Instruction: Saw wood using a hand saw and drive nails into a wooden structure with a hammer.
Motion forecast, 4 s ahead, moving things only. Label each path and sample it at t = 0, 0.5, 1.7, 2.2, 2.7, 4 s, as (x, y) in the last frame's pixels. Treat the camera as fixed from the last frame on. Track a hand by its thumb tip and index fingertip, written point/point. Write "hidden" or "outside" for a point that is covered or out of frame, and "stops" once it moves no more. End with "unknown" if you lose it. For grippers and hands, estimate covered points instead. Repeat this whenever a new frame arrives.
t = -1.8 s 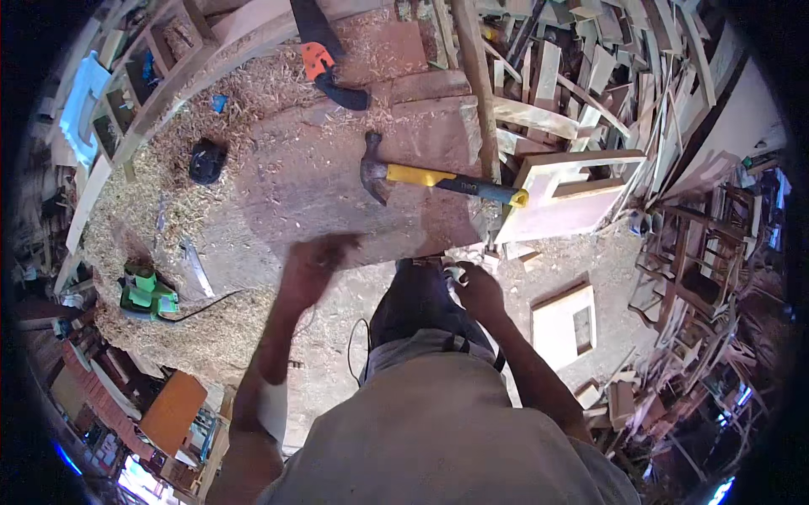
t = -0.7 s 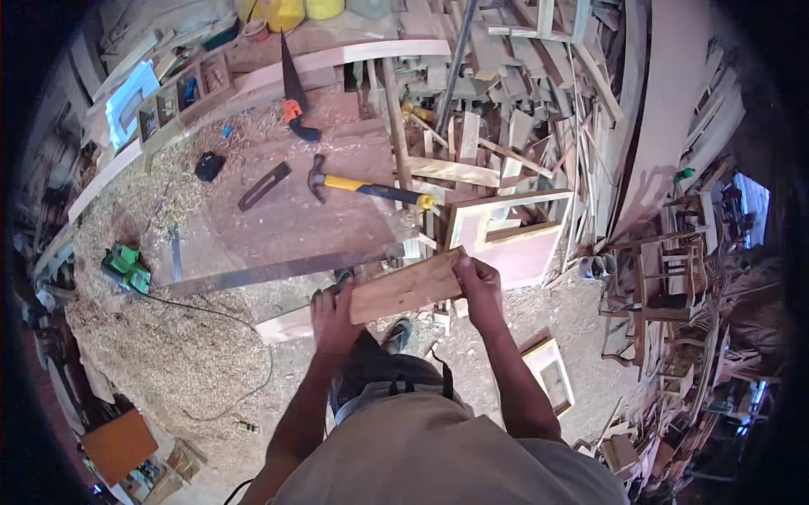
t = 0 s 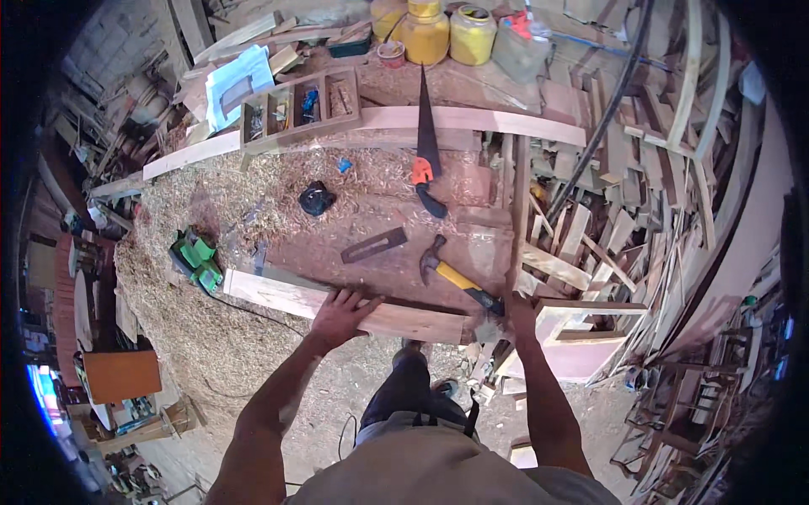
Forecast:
light wooden plank: (359, 313) (358, 293) (373, 293) (423, 256) stops
yellow and black claw hammer: (463, 283) (372, 209) (377, 199) stops
hand saw with orange and blue handle: (426, 151) (426, 151) (534, 210) (560, 322) (552, 330) (532, 277)
left hand: (367, 337)/(383, 298) (412, 330)/(417, 287) (452, 325)/(458, 281) (497, 272)/(501, 233) (517, 239)/(510, 226) (512, 233)/(494, 216)
right hand: (495, 313)/(505, 291) (392, 249)/(405, 241) (527, 255)/(547, 231) (544, 373)/(560, 357) (535, 381)/(553, 364) (537, 326)/(538, 316)

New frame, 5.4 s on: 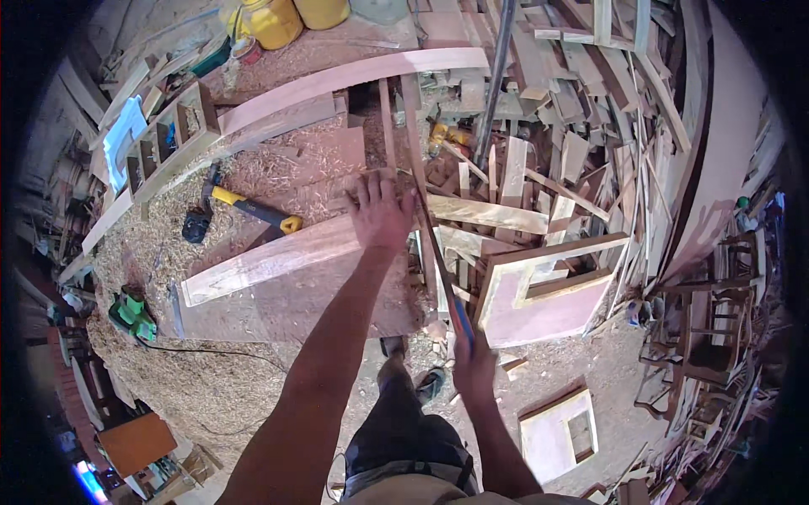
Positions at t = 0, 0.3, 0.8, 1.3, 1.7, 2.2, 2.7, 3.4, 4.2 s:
hand saw with orange and blue handle: (442, 271) (451, 294) (440, 273) (437, 282) (423, 213) (428, 229) (429, 230) (444, 288) (429, 228)
right hand: (457, 334)/(466, 322) (467, 360)/(469, 345) (453, 340)/(461, 325) (452, 349)/(462, 334) (431, 292)/(442, 283) (440, 302)/(448, 292) (445, 295)/(452, 282) (458, 357)/(467, 340) (446, 292)/(453, 286)

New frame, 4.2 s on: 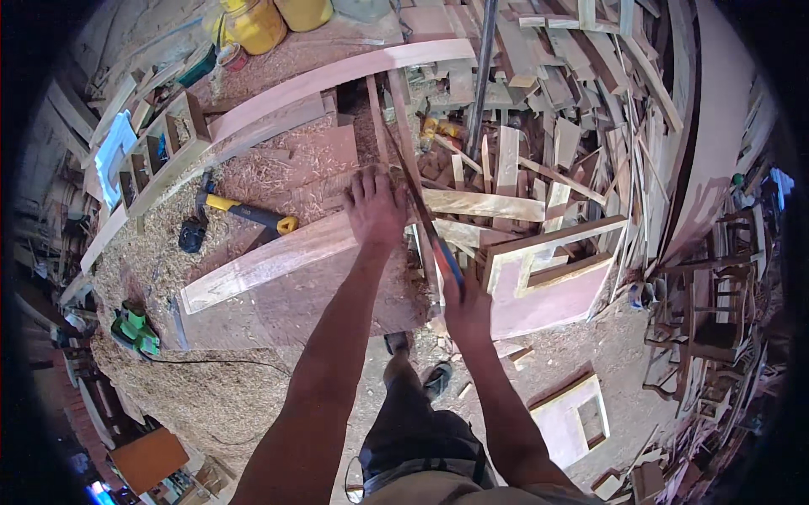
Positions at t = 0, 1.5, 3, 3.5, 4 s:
hand saw with orange and blue handle: (426, 221) (425, 235) (429, 269) (436, 291) (485, 267)
right hand: (447, 284)/(454, 278) (439, 302)/(450, 296) (440, 332)/(453, 317) (448, 347)/(460, 329) (500, 315)/(493, 312)

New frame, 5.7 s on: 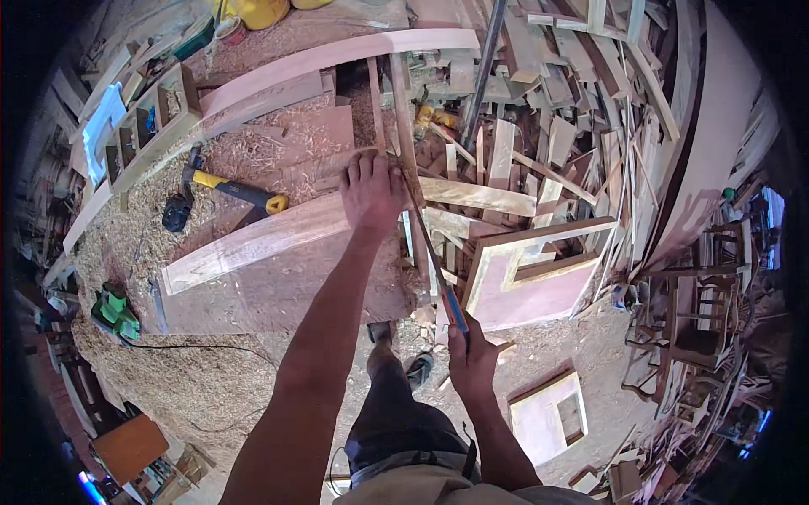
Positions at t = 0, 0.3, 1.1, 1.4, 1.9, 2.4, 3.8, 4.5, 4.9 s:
hand saw with orange and blue handle: (435, 261) (428, 258) (433, 253) (421, 226) (417, 193) (420, 220) (407, 189) (427, 270) (415, 189)
right hand: (452, 329)/(460, 312) (445, 328)/(457, 310) (452, 316)/(460, 309) (435, 281)/(441, 281) (428, 266)/(436, 268) (430, 291)/(437, 284) (411, 254)/(423, 249) (433, 347)/(446, 337) (429, 249)/(437, 249)

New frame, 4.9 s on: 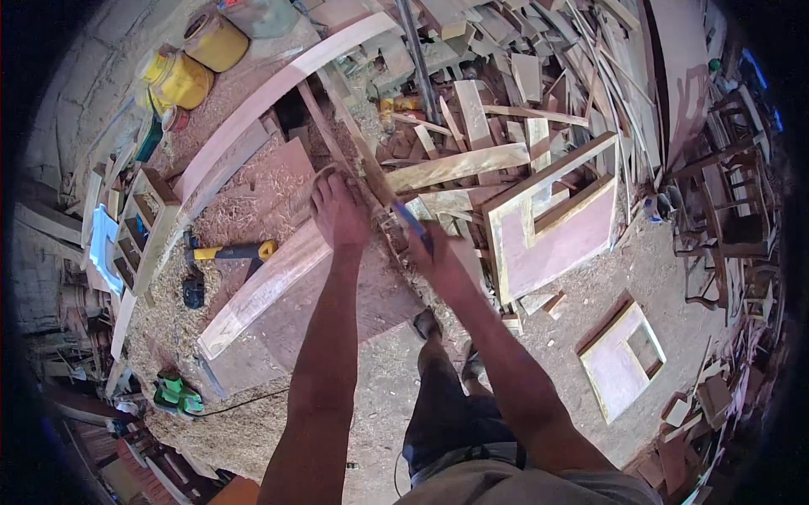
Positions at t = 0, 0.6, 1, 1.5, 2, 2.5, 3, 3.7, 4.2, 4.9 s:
hand saw with orange and blue handle: (383, 187) (459, 269) (412, 295) (398, 278) (377, 229) (403, 209) (401, 220) (406, 231) (444, 279) (439, 256)
left hand: (352, 182)/(339, 178) (366, 179)/(357, 175) (336, 173)/(334, 171) (356, 177)/(345, 173) (355, 184)/(344, 177) (348, 180)/(340, 179) (349, 185)/(341, 177) (351, 185)/(342, 179) stops
right hand: (417, 239)/(430, 236) (487, 327)/(493, 305) (476, 323)/(482, 297) (472, 321)/(475, 297) (442, 277)/(449, 256) (423, 274)/(432, 260) (430, 292)/(439, 274) (442, 312)/(455, 289) (491, 353)/(496, 328) (488, 333)/(492, 309)

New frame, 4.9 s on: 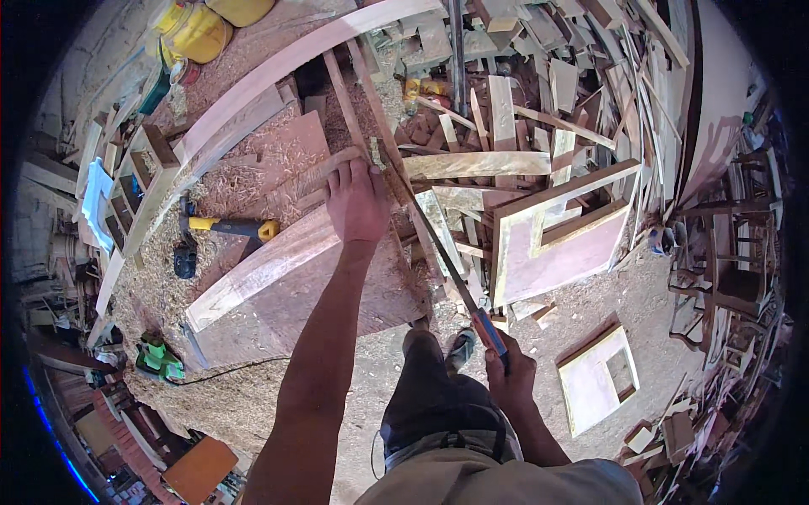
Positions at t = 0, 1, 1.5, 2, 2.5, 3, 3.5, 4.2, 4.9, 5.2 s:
light wooden plank: (281, 251) (280, 252) (278, 255) (277, 256) (276, 259) (277, 260) (310, 403) outside (460, 359) (431, 335)
hand saw with orange and blue handle: (460, 284) (419, 227) (422, 238) (420, 227) (313, 146) (240, 178) stops
left hand: (373, 169)/(363, 167) (372, 169)/(361, 168) (371, 167)/(362, 165) (373, 175)/(360, 164) (403, 186)/(387, 160) (420, 216)/(405, 178) (478, 465)/(474, 439) outside (438, 477)/(430, 470) (373, 453)/(370, 452)
right hand: (485, 351)/(493, 327) (441, 296)/(454, 277) (447, 309)/(456, 294) (455, 293)/(461, 279) (347, 220)/(351, 166) (314, 230)/(307, 205) (390, 386)/(392, 357) outside/(532, 492) (453, 378)/(464, 345) (428, 350)/(428, 323)

